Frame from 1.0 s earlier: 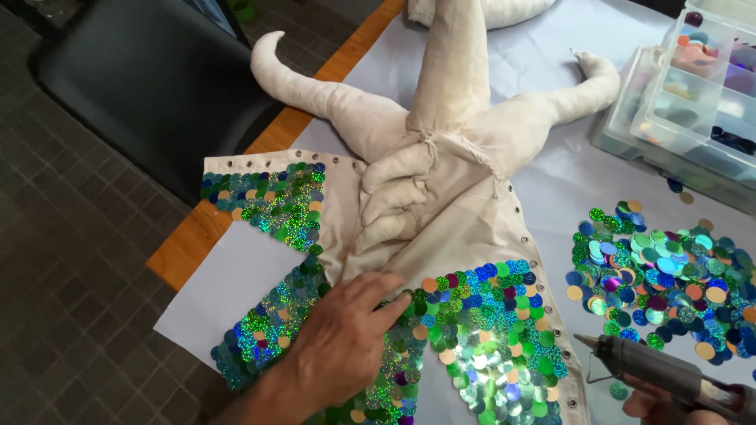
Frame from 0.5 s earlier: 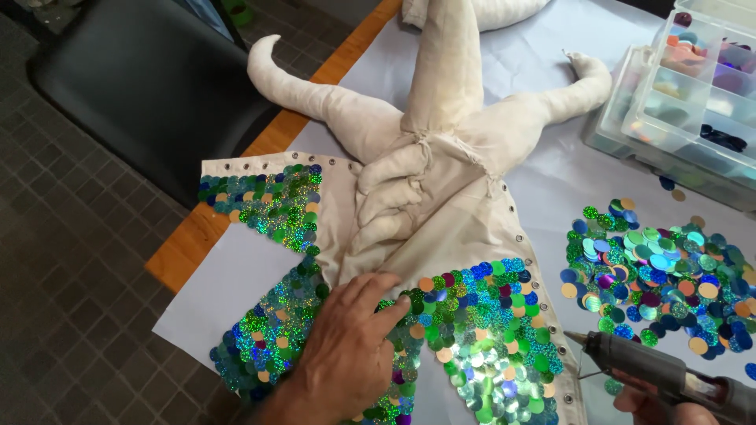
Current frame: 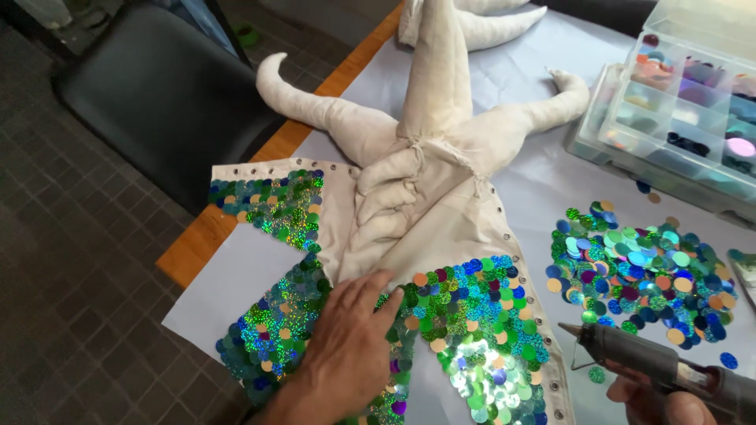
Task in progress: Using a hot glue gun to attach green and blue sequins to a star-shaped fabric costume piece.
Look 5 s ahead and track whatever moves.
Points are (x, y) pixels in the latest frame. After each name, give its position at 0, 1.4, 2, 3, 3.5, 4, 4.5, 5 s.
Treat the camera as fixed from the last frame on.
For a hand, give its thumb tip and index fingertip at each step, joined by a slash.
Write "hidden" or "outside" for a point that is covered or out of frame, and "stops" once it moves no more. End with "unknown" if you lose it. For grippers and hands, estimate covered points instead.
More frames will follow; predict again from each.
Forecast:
black hot glue gun: hidden outside outside outside outside (463, 300) (433, 288) (425, 285)
left hand: (381, 336)/(394, 289) (549, 297)/(560, 284) (543, 277)/(552, 266) (565, 254)/(564, 248) (496, 250)/(505, 239) (368, 299)/(369, 289) (356, 277)/(351, 270) (349, 280)/(350, 274)

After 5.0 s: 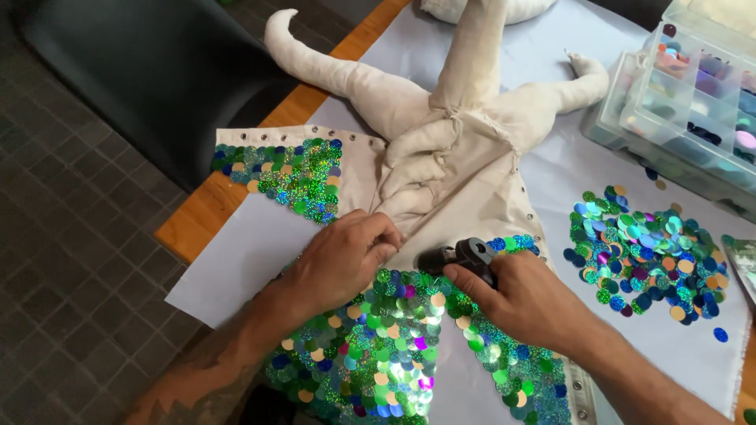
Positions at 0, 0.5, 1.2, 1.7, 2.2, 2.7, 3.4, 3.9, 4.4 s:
black hot glue gun: (465, 257) (461, 260) (510, 263) (544, 282) (552, 283) (558, 285) (576, 285) (600, 294) (610, 298)
left hand: (390, 250)/(392, 244) (394, 254)/(391, 248) (412, 261)/(403, 257) (411, 275)/(412, 264) (412, 271)/(404, 249) (406, 266)/(395, 246) (396, 265)/(399, 249) (385, 292)/(410, 268) (372, 251)/(384, 230)
right hand: (451, 273)/(498, 302) (441, 279)/(492, 304) (499, 274)/(502, 321) (537, 290)/(522, 334) (548, 293)/(533, 331) (550, 294)/(540, 334) (581, 308)/(561, 328) (601, 313)/(570, 323) (572, 321)/(557, 281)

